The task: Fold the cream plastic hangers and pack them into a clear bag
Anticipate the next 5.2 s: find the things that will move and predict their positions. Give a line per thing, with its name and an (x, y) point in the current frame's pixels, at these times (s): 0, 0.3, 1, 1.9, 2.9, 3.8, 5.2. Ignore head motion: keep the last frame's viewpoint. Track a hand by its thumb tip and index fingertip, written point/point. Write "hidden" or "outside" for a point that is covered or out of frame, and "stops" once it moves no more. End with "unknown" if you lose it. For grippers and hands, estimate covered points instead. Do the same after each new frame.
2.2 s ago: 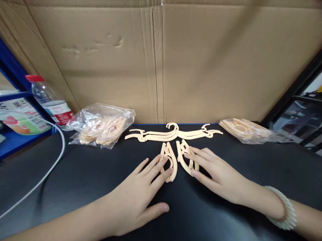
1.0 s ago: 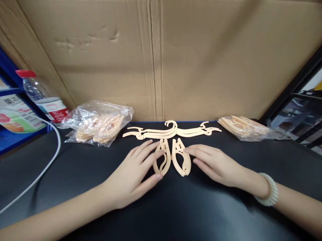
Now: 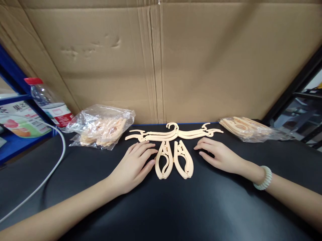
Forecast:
cream folding hanger: (174, 135) (174, 135) (174, 135) (182, 125) (176, 132) (174, 131) (176, 181)
left hand: (153, 160)/(158, 154) (153, 160)/(159, 154) (152, 161)/(159, 155) (150, 156)/(154, 144) (151, 152)/(153, 147) (150, 149)/(151, 157) (168, 166)/(167, 168)
right hand: (202, 152)/(194, 151) (202, 151)/(194, 151) (207, 143)/(199, 132) (205, 133)/(204, 133) (208, 143)/(199, 137) (213, 143)/(202, 134) (197, 195)/(178, 177)

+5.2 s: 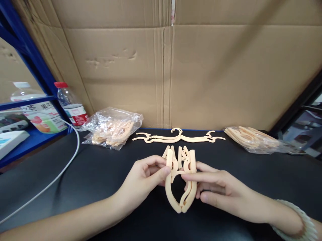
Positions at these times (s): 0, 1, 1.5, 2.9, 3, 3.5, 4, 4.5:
cream folding hanger: (168, 153) (168, 153) (171, 161) (160, 159) (160, 159) (158, 156) stops
cream folding hanger: (184, 155) (184, 155) (184, 155) (178, 161) (178, 162) (175, 159) stops
cream folding hanger: (181, 182) (185, 183) (205, 158) (198, 170) (197, 169) (193, 163) stops
left hand: (173, 168)/(172, 170) (176, 177)/(175, 171) (165, 181)/(179, 172) unknown
right hand: (200, 198)/(182, 179) (211, 236)/(183, 179) (206, 162)/(198, 147) (202, 192)/(190, 164) (202, 191)/(188, 166) (202, 178)/(187, 165) (200, 177)/(188, 162) (201, 161)/(194, 149)

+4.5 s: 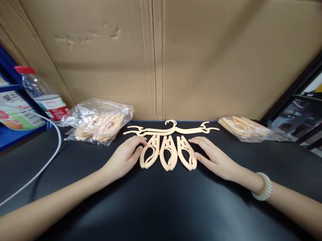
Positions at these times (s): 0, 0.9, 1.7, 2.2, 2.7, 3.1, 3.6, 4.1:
cream folding hanger: (173, 131) (173, 131) (173, 131) (173, 131) (174, 130) (176, 126) (184, 115) (173, 126)
left hand: (142, 145)/(147, 147) (138, 152)/(150, 147) (137, 152)/(150, 146) (139, 151)/(150, 146) (140, 151)/(150, 146) (140, 150)/(149, 145) (140, 140)/(139, 133) (147, 149)/(138, 123)
right hand: (196, 153)/(188, 141) (195, 157)/(187, 147) (196, 153)/(188, 145) (209, 133)/(203, 128) (203, 136)/(197, 132) (201, 133)/(202, 136) (212, 132)/(208, 129) (207, 142)/(200, 138)

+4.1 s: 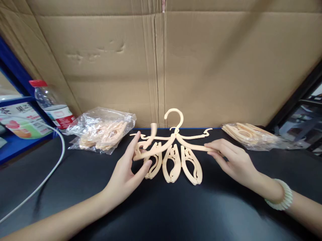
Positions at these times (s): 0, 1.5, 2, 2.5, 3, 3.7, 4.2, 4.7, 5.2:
cream folding hanger: (176, 136) (175, 136) (176, 138) (179, 168) (184, 187) (178, 182) (180, 184) (177, 188) (207, 158)
left hand: (149, 159)/(140, 132) (147, 155)/(152, 147) (149, 157)/(154, 149) (152, 154)/(147, 149) (175, 176)/(168, 174) (168, 174)/(169, 174) (172, 182)/(177, 181) (171, 178)/(170, 179) (158, 176)/(167, 169)
right hand: (211, 152)/(204, 147) (216, 149)/(220, 128) (214, 151)/(207, 137) (213, 155)/(201, 147) (200, 167)/(200, 172) (200, 213)/(180, 177) (201, 213)/(181, 180) (201, 238)/(176, 199) (212, 163)/(199, 153)

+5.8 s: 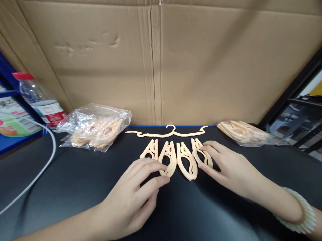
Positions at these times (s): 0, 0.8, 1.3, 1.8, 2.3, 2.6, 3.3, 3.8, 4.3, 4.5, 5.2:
cream folding hanger: (173, 133) (173, 133) (173, 133) (173, 133) (173, 133) (173, 133) (173, 133) (173, 134) (178, 122) (183, 116) (175, 134)
left hand: (152, 187)/(173, 183) (164, 200)/(171, 171) (162, 195)/(170, 169) (162, 195)/(170, 169) (161, 193)/(170, 169) (152, 170)/(158, 155) (139, 148)/(142, 146) (139, 148)/(142, 146) (138, 147)/(141, 145) (137, 147)/(140, 144) (143, 155)/(143, 133)

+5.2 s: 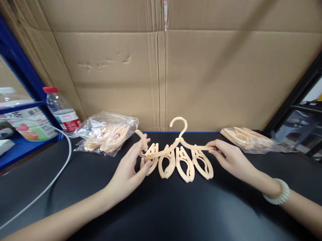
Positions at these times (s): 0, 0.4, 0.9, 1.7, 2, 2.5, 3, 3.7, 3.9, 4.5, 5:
cream folding hanger: (179, 140) (175, 142) (177, 144) (176, 147) (179, 150) (180, 189) (179, 184) (177, 188) (177, 190) (177, 193) (181, 197)
left hand: (150, 159)/(150, 139) (150, 159)/(154, 148) (151, 161)/(154, 153) (154, 158)/(151, 149) (153, 155)/(147, 144) (170, 177)/(166, 175) (170, 178)/(168, 175) (172, 179)/(169, 176) (171, 179)/(168, 177) (172, 181)/(169, 179) (176, 185)/(174, 184)
right hand: (211, 149)/(206, 150) (208, 154)/(203, 151) (219, 151)/(209, 151) (210, 156)/(199, 149) (211, 159)/(202, 156) (203, 175)/(203, 160) (201, 211)/(181, 178) (209, 240)/(178, 195) (209, 239)/(178, 197) (211, 240)/(179, 204) outside/(179, 206)

